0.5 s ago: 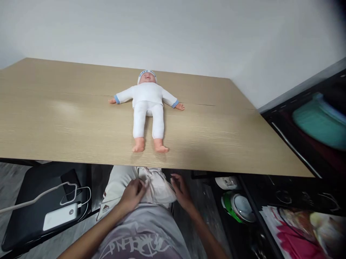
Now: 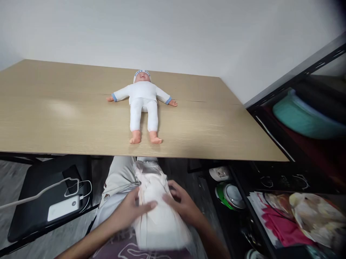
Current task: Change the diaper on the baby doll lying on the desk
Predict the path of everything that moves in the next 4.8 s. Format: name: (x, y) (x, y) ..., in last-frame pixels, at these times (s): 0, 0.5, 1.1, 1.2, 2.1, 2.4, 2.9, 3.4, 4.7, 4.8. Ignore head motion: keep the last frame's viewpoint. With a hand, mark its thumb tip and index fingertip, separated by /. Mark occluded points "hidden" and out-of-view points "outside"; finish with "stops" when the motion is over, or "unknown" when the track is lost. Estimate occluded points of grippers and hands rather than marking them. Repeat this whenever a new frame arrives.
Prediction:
baby doll in white outfit: (143, 99) (143, 99) (143, 99) (143, 99) (142, 95) (150, 88) (152, 91) (143, 95) (141, 97) (141, 97)
white diaper with orange print: (156, 209) (149, 192) (143, 176) (143, 174) (142, 156) (143, 156) (141, 139) (139, 118) (140, 121) (140, 121)
right hand: (161, 195)/(160, 189) (159, 185)/(161, 173) (135, 163)/(134, 146) (135, 163)/(134, 147) (138, 153)/(135, 140) (137, 132)/(135, 123) unknown

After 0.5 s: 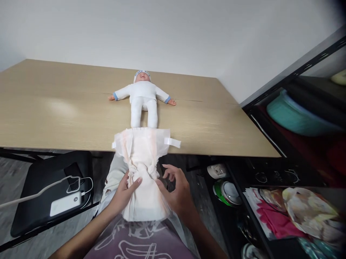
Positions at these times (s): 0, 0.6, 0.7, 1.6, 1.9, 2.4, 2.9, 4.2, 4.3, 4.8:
baby doll in white outfit: (143, 97) (143, 97) (143, 97) (143, 94) (150, 88) (152, 90) (143, 94) (141, 97) stops
white diaper with orange print: (150, 186) (144, 171) (144, 169) (143, 152) (144, 153) (142, 136) (140, 115) (141, 119) (141, 119) (143, 100)
right hand: (159, 178)/(161, 167) (136, 159)/(135, 143) (136, 159)/(135, 143) (139, 150)/(136, 137) (137, 130)/(136, 121) unknown

